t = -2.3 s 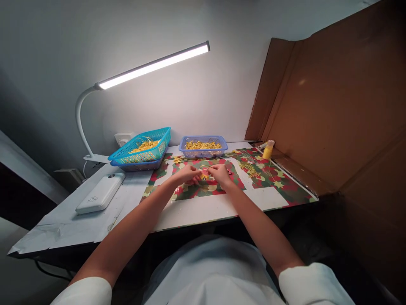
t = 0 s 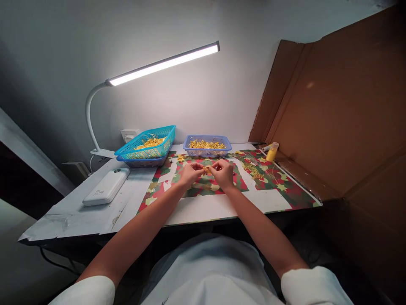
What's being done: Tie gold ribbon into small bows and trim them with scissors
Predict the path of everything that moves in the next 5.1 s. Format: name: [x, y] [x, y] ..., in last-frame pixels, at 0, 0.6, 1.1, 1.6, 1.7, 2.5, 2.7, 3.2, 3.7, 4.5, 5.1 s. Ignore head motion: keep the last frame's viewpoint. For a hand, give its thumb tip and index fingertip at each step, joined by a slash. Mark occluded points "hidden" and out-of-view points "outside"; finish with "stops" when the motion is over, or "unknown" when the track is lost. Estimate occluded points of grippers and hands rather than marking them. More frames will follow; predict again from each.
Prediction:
left hand: [209, 172]/[204, 170] [208, 174]/[202, 171] [205, 177]/[201, 172] [204, 175]/[200, 170] [204, 174]/[199, 169] [205, 170]/[201, 165] [207, 172]/[202, 167] [207, 167]/[201, 162] [211, 167]/[203, 162] [212, 178]/[209, 170] [207, 169]/[202, 165]
right hand: [209, 166]/[212, 170] [206, 171]/[204, 172] [207, 170]/[205, 170] [207, 165]/[210, 170] [211, 166]/[213, 170] [215, 155]/[214, 158] [216, 150]/[218, 154] [216, 168]/[216, 170] [217, 172]/[218, 175] [213, 167]/[215, 169] [216, 162]/[218, 162]

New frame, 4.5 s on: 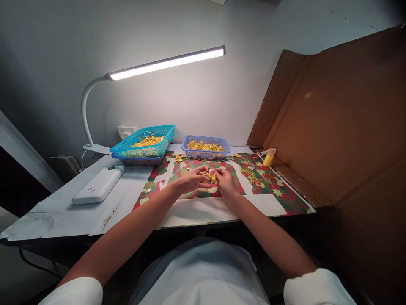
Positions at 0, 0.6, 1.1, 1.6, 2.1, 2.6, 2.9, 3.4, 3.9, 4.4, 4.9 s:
small gold ribbon bow: [211, 176] [210, 169] [212, 171] [205, 167] [205, 167] [205, 168] [205, 168] [205, 170] [206, 172] stops
left hand: [210, 181]/[207, 172] [205, 172]/[200, 167] [207, 173]/[202, 167] [202, 167]/[195, 165] [202, 169]/[195, 166] [203, 170]/[198, 168] [202, 169]/[198, 168] [202, 171]/[198, 169] [202, 174]/[199, 171] stops
right hand: [211, 169]/[213, 172] [215, 165]/[217, 165] [210, 165]/[211, 167] [210, 172]/[208, 173] [211, 172]/[209, 175] [211, 173]/[209, 176] stops

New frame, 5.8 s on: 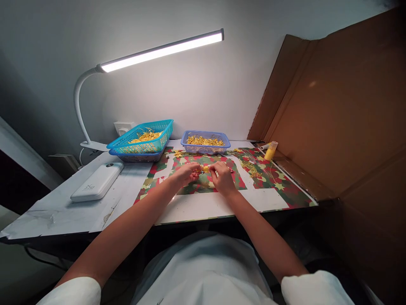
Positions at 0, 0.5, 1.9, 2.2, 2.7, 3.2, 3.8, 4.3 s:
right hand: [212, 169]/[209, 174] [209, 168]/[208, 170] [206, 168]/[207, 169] [206, 168]/[208, 169] [207, 168]/[206, 167] [211, 164]/[208, 166] [226, 157]/[224, 159] [215, 162]/[214, 163]

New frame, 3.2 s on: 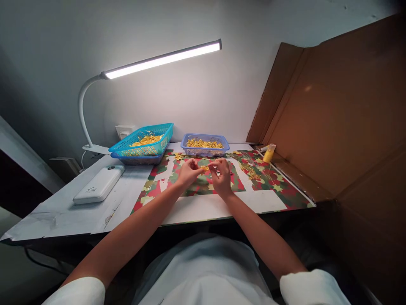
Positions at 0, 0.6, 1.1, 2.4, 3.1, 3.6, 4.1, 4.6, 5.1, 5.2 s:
right hand: [211, 166]/[208, 168] [225, 159]/[223, 162] [215, 164]/[213, 165] [209, 173]/[208, 177] stops

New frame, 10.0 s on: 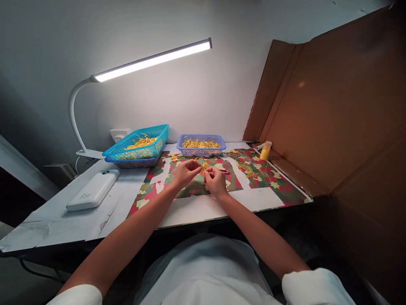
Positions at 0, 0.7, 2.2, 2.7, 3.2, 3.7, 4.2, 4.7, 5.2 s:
right hand: [205, 171]/[206, 175] [206, 172]/[206, 175] [204, 169]/[204, 173] [205, 169]/[204, 170] [206, 168]/[205, 169] [206, 168]/[203, 170] [217, 166]/[213, 165] [202, 174]/[204, 175] [204, 173]/[204, 176]

